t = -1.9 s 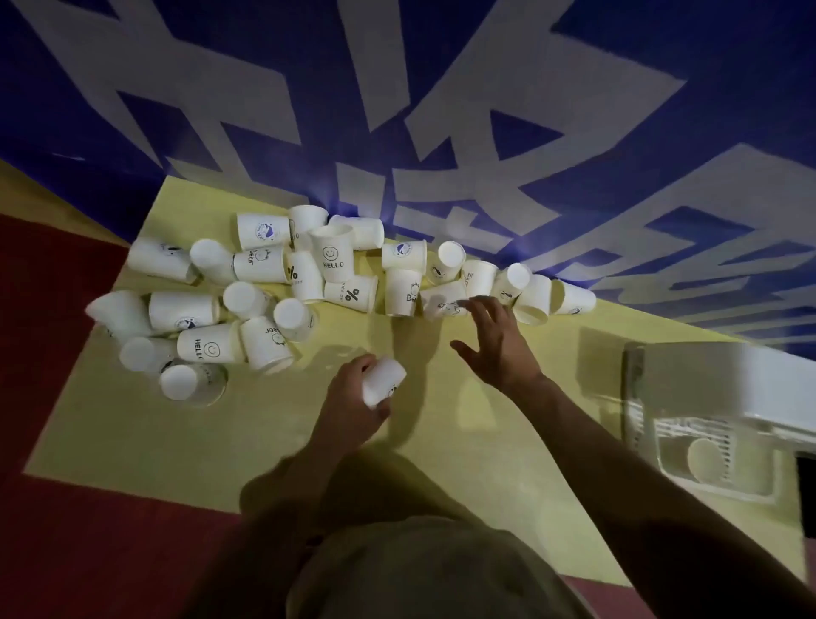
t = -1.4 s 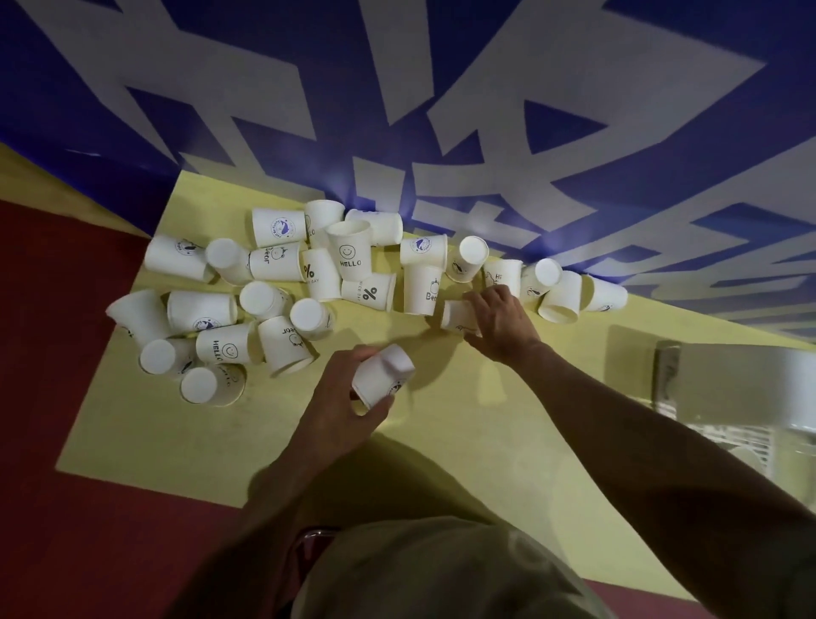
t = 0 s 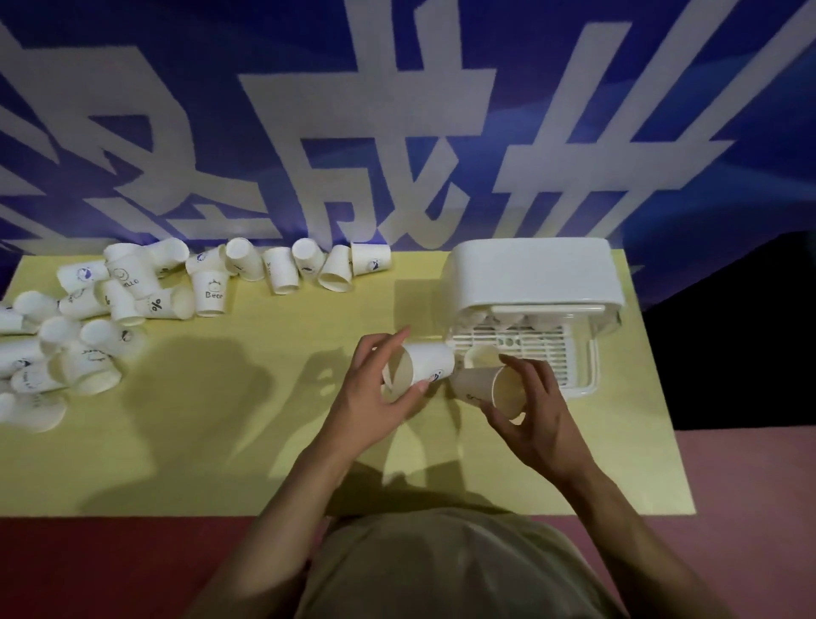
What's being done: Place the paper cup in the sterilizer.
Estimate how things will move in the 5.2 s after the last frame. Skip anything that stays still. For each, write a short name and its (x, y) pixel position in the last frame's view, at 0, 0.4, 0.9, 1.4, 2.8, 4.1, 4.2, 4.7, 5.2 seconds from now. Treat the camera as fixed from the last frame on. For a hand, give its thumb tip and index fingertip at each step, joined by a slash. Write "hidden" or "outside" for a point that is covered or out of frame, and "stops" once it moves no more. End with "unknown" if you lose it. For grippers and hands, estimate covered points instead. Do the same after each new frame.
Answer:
white printed paper cup: (421, 365) (494, 369) (490, 369) (484, 368) hidden hidden hidden hidden hidden
white printed paper cup: (488, 389) (588, 394) (602, 383) (536, 363) (488, 363) stops
white paper cup with black print: (92, 370) (92, 370) (92, 370) (92, 370) (92, 370) (92, 370) (92, 370) (103, 358) (133, 378)
white paper cup with blue logo: (112, 338) (112, 338) (112, 338) (112, 338) (112, 338) (114, 344) (115, 342) (155, 358) (175, 354)
left hand: (423, 383)/(408, 330) (506, 389)/(490, 344) (504, 384)/(491, 346) (500, 395)/(475, 345) (201, 414)/(182, 382) (60, 379)/(49, 359) (71, 375)/(58, 356) (111, 379)/(103, 353) (133, 392)/(113, 358)
right hand: (485, 405)/(503, 360) (582, 410)/(600, 365) (598, 398)/(610, 355) (535, 378)/(543, 334) (271, 381)/(287, 345) (92, 348)/(86, 331) (103, 348)/(102, 329) (139, 368)/(137, 341) (140, 372)/(151, 337)

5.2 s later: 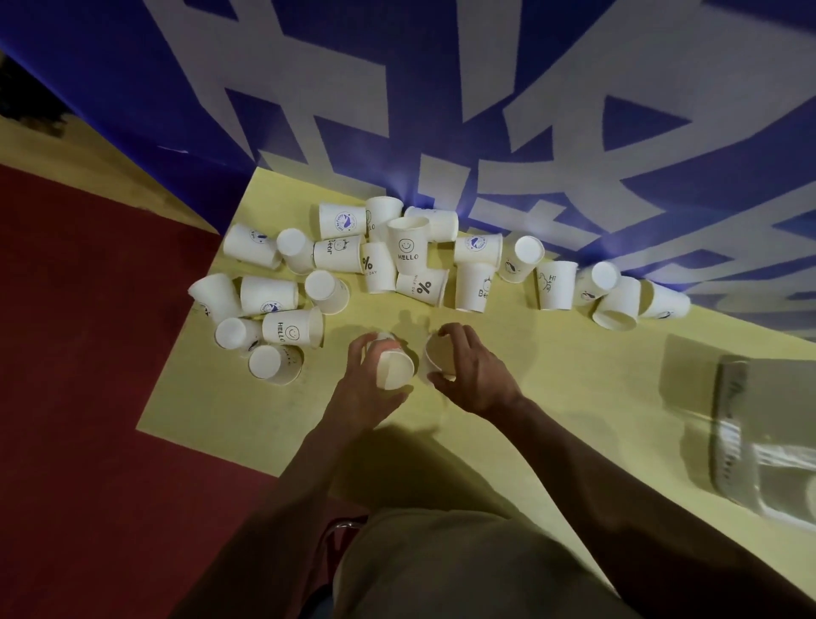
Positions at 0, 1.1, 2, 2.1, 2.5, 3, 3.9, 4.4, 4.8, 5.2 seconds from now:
white paper cup with black print: (391, 365) (762, 513) outside outside outside (796, 498) hidden hidden hidden hidden
white paper cup with blue logo: (441, 354) outside outside outside outside outside outside outside outside outside
left hand: (412, 393)/(392, 345) outside outside outside outside outside outside outside outside (776, 546)/(759, 476)
right hand: (429, 377)/(442, 337) outside outside outside outside outside outside outside outside outside

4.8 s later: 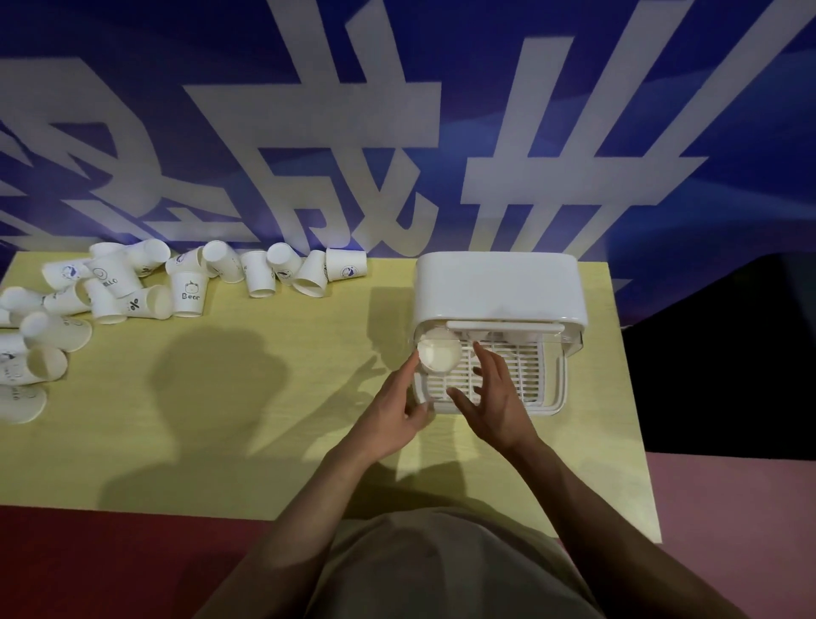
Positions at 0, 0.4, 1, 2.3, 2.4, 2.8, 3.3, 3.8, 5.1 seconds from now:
white HELLO paper cup: (20, 402) (20, 402) (20, 402) (39, 426) (49, 425) (42, 404) (102, 380) (192, 405) (477, 393)
white HELLO paper cup: (33, 365) (33, 365) (33, 365) (33, 365) (30, 373) (80, 367) (156, 355) (251, 397) (557, 431)
left hand: (429, 405)/(419, 348) (356, 418)/(339, 366) outside outside (21, 426)/outside (10, 394)/outside (65, 393)/(50, 358) (168, 427)/(148, 383) (508, 418)/(495, 371)
right hand: (450, 391)/(476, 346) (375, 393)/(386, 356) (131, 401)/(146, 364) (21, 391)/(17, 356) (23, 389)/(18, 355) (65, 381)/(70, 344) (132, 372)/(152, 335) (219, 415)/(242, 370) (559, 450)/(568, 404)

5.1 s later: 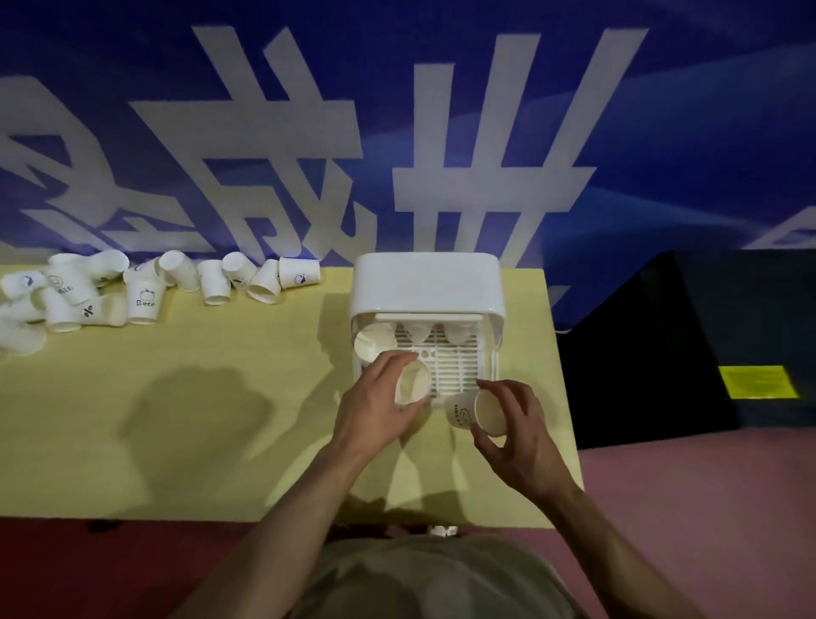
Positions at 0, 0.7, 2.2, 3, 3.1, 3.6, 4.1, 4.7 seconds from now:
white HELLO paper cup: (411, 383) (434, 374) hidden hidden hidden hidden hidden hidden
white HELLO paper cup: (477, 411) (502, 376) (425, 376) (412, 372) stops
white printed paper cup: (265, 282) (265, 282) (265, 282) (265, 282) (265, 282) (265, 282) (263, 284) (248, 302)
white paper cup with blue logo: (300, 272) (300, 272) (300, 272) (300, 272) (300, 272) (300, 272) (294, 271) (299, 293)
left hand: (428, 398)/(416, 354) (452, 393)/(431, 347) (372, 434)/(350, 398) (198, 380)/(181, 354) (191, 365)/(173, 339) (258, 296)/(239, 273) (274, 310)/(262, 288) (255, 305)/(237, 297)
right hand: (476, 427)/(483, 383) (502, 391)/(507, 349) (414, 400)/(415, 360) (247, 336)/(249, 298) (250, 329)/(255, 291) (268, 298)/(277, 261) (279, 286)/(287, 252) (279, 301)/(289, 271)

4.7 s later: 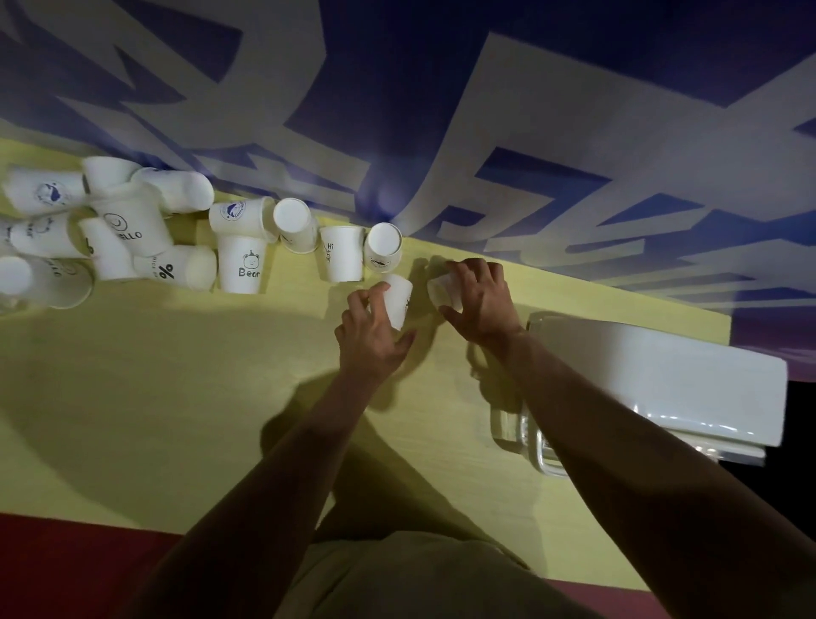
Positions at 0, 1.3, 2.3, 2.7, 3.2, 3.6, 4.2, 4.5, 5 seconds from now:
white printed paper cup: (394, 301) (475, 458) (640, 468) (610, 454) (626, 462) hidden hidden hidden hidden
white paper cup with blue logo: (446, 290) (549, 459) (766, 571) (776, 557) (744, 526) (671, 492) (621, 463) stops
left hand: (421, 324)/(381, 293) (495, 496)/(480, 435) (660, 506)/(683, 465) (632, 492)/(641, 447) (640, 499)/(650, 449) (629, 540)/(626, 490) (587, 553)/(583, 508) (545, 532)/(543, 488) (367, 386)/(340, 342)
right hand: (439, 313)/(453, 268) (541, 489)/(564, 442) (783, 597)/(808, 561) (790, 583)/(813, 544) (749, 547)/(763, 501) (670, 509)/(687, 467) (604, 492)/(615, 443) (627, 518)/(645, 471) (482, 447)/(490, 391)

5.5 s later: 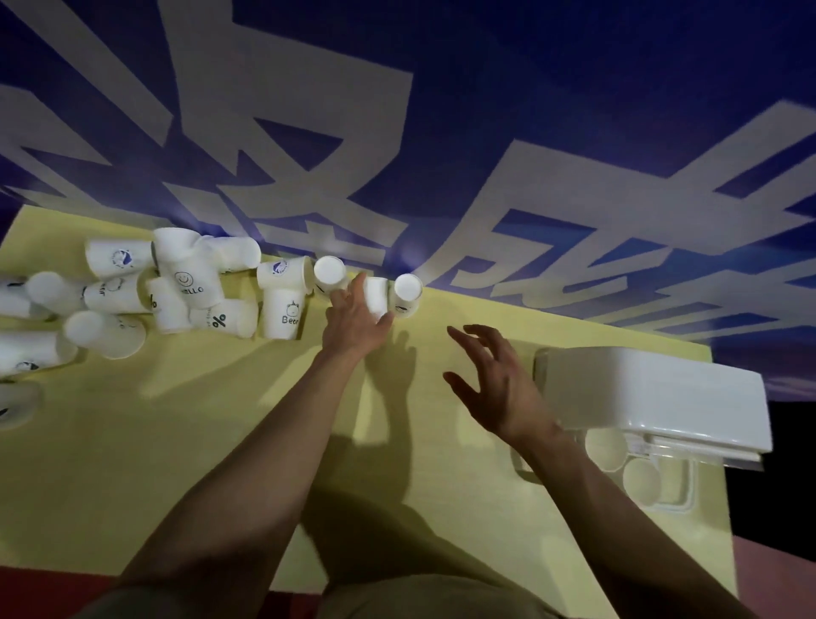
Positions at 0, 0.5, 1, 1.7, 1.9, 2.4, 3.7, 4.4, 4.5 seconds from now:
white paper cup with black print: (374, 296) (364, 309) (360, 322) (373, 362) (395, 381) (539, 479) (654, 489) stops
white paper cup with blue logo: (405, 294) (411, 293) (418, 324) (443, 347) (462, 362) (587, 477) (750, 515) (699, 501) (690, 499)
left hand: (391, 314)/(361, 275) (375, 321)/(355, 307) (372, 333)/(351, 336) (390, 384)/(361, 334) (412, 405)/(388, 353) (569, 517)/(544, 449) (663, 510)/(660, 457) (648, 529)/(645, 474) (651, 535)/(645, 479)
right hand: (448, 373)/(455, 325) (399, 321)/(399, 274) (413, 338)/(429, 310) (432, 366)/(445, 343) (451, 384)/(469, 341) (610, 510)/(623, 473) (798, 553)/(806, 519) (747, 539)/(749, 496) (737, 539)/(740, 495)

